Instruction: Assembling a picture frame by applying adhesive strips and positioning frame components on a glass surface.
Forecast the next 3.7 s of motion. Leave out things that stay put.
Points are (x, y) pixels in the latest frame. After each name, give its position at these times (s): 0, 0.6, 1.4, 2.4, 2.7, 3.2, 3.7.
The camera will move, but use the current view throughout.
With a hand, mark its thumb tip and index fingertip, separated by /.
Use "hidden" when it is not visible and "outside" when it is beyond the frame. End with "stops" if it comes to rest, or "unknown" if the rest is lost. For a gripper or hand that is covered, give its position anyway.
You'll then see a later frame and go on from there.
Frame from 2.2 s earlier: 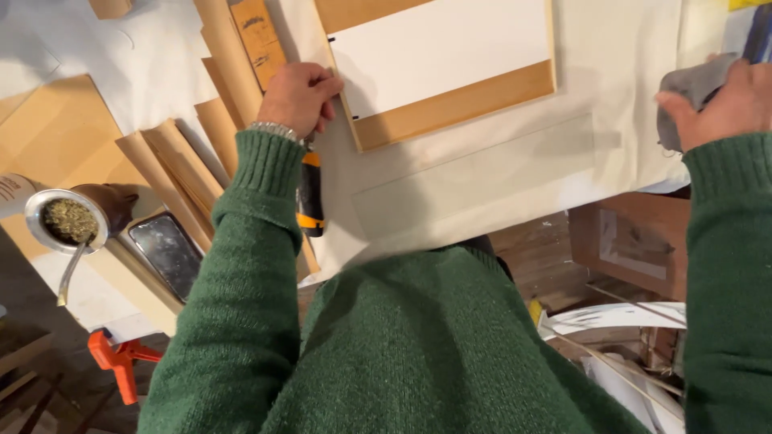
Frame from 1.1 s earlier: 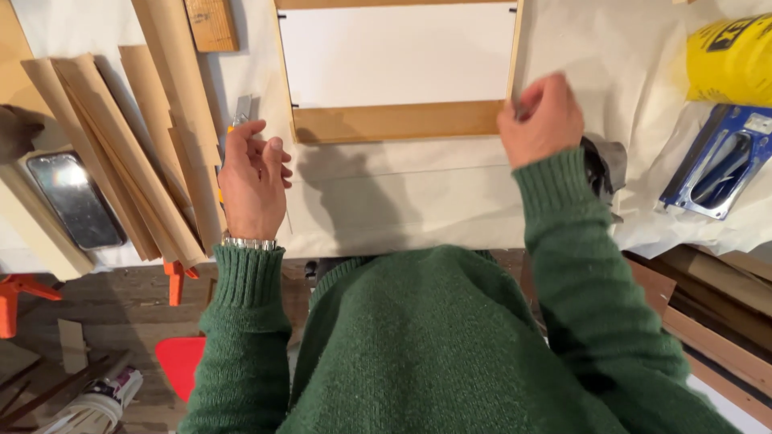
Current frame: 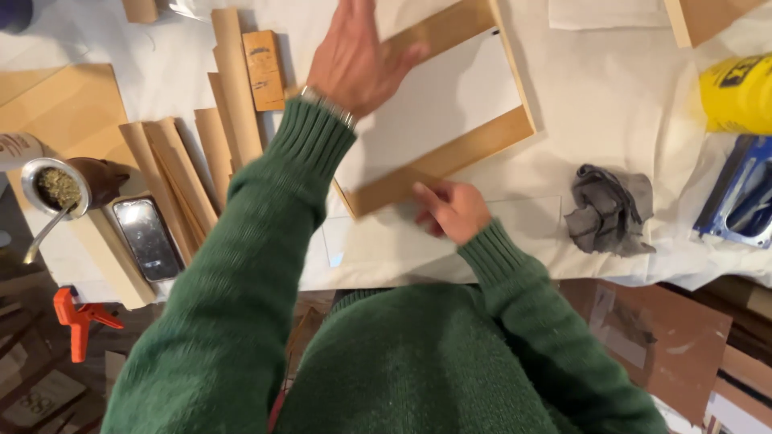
wooden picture frame with white backing: (422, 106) (409, 114) (398, 103) stops
short brown paper tape strip: hidden hidden hidden (126, 251) (211, 197) (242, 224) (439, 234)
left hand: (425, 51)/outside (372, 120)/(302, 95) (362, 167)/(342, 157) (240, 312)/(249, 327) (230, 314)/(240, 334) (236, 302)/(221, 292) (347, 281)/(349, 261)
right hand: (420, 186)/(420, 204) (458, 157)/(487, 167) (478, 131)/(501, 136) (236, 342)/(219, 331) (249, 177)/(239, 177) (318, 213)/(315, 196) (493, 245)/(492, 238)

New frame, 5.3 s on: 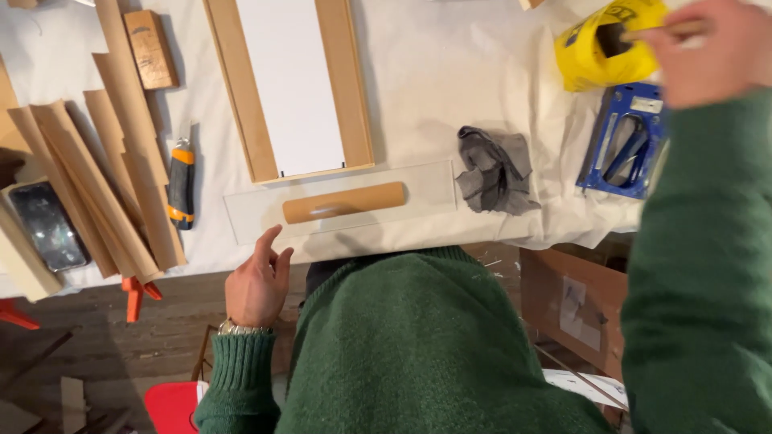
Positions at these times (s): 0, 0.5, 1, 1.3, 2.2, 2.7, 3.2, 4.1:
black foam brush with wooden handle: (651, 34) (457, 169) (349, 220) (388, 221) (382, 205) (380, 213) hidden hidden
left hand: (288, 253)/(274, 227) (279, 247)/(277, 231) (284, 247)/(281, 231) (278, 249)/(283, 226) (276, 252)/(282, 227) (283, 248)/(285, 228) (279, 244)/(275, 223) (230, 191)/(227, 173)
right hand: (667, 46)/(687, 31) (499, 172)/(508, 166) (375, 216)/(384, 216) (422, 211)/(439, 217) (400, 202)/(412, 208) (407, 207)/(422, 218) (659, 101)/(677, 97) unknown

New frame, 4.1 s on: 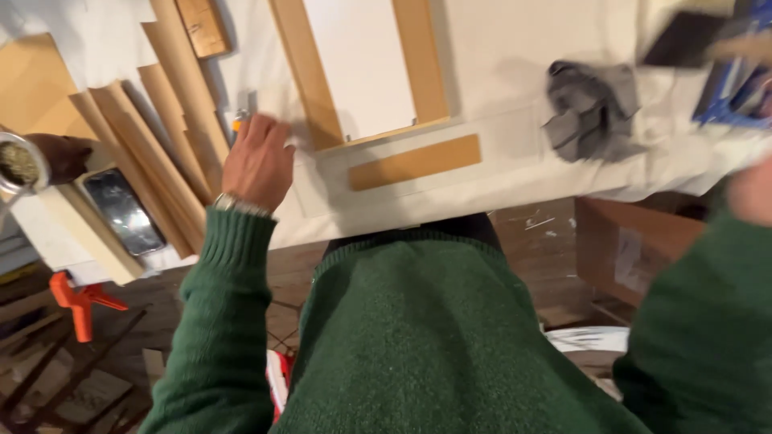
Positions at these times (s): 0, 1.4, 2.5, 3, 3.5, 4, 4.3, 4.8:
black foam brush with wooden handle: hidden (302, 203) (334, 210) (335, 207) (427, 157) (679, 134) outside outside
left hand: (294, 152)/(289, 132) (274, 148)/(256, 92) (279, 150)/(264, 92) (276, 151)/(265, 92) (275, 147)/(269, 96) (291, 151)/(282, 108) (303, 156)/(295, 156) (314, 195)/(304, 196)

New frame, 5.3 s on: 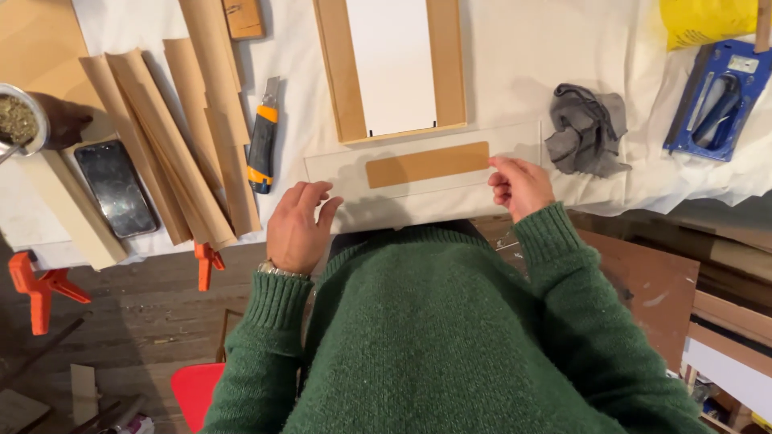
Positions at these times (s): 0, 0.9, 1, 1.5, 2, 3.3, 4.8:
short brown paper tape strip: (427, 164) (427, 164) (427, 164) (430, 161) (416, 169) (410, 122) (413, 128)
left hand: (336, 199)/(326, 188) (345, 205)/(336, 193) (348, 205)/(340, 193) (369, 203)/(362, 191) (427, 181)/(419, 183) (348, 127)/(337, 126) (347, 132)/(321, 126)
right hand: (499, 160)/(491, 164) (514, 164)/(502, 164) (511, 162)/(499, 163) (483, 158)/(486, 164) (435, 206)/(442, 197) (470, 119)/(479, 126) (480, 124)/(486, 125)

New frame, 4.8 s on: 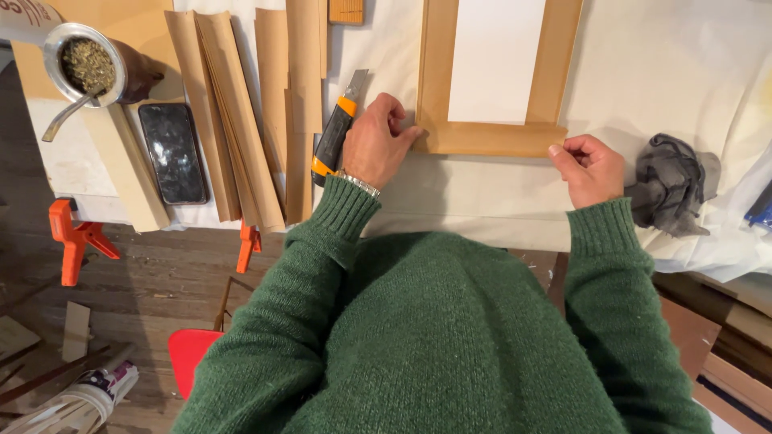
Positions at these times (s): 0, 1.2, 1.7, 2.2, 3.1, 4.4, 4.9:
gray cloth rag: (671, 184) (671, 184) (671, 184) (671, 184) (671, 184) outside (748, 214)
short brown paper tape strip: (490, 140) (486, 136) (484, 135) (482, 137) (467, 138) stops
left hand: (419, 130)/(394, 118) (422, 144)/(397, 119) (421, 144)/(396, 120) (419, 144)/(395, 120) (411, 150)/(399, 122) outside outside
right hand: (554, 149)/(558, 151) (547, 149)/(556, 153) (545, 149)/(553, 153) (542, 151)/(553, 154) (590, 216)/(653, 179) outside (762, 219)/outside

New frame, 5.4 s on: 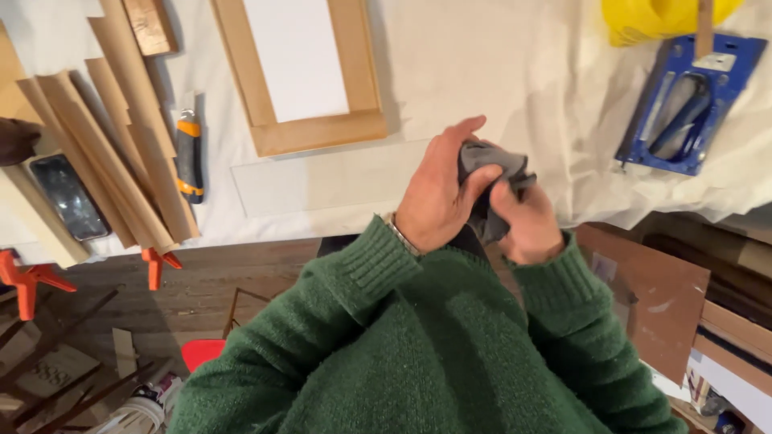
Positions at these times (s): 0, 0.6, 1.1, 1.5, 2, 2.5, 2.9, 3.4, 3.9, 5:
gray cloth rag: (495, 178) (360, 151) (344, 150) (362, 145) (342, 140) (242, 154) (221, 143) (270, 91) (341, 112) (341, 112)
left hand: (492, 176)/(475, 115) (206, 97)/(212, 114) (205, 90)/(217, 107) (191, 94)/(199, 100) (155, 104)/(161, 77) (156, 103)/(165, 76) (157, 106)/(165, 78) (155, 108)/(160, 77) (167, 113)/(164, 82) (196, 111)/(188, 94)
right hand: (501, 181)/(480, 153) (344, 160)/(357, 135) (324, 169)/(328, 146) (343, 159)/(351, 139) (306, 145)/(322, 132) (248, 162)/(248, 135) (226, 160)/(221, 133) (284, 116)/(280, 56) (292, 166)/(302, 166) (236, 160)/(247, 167)

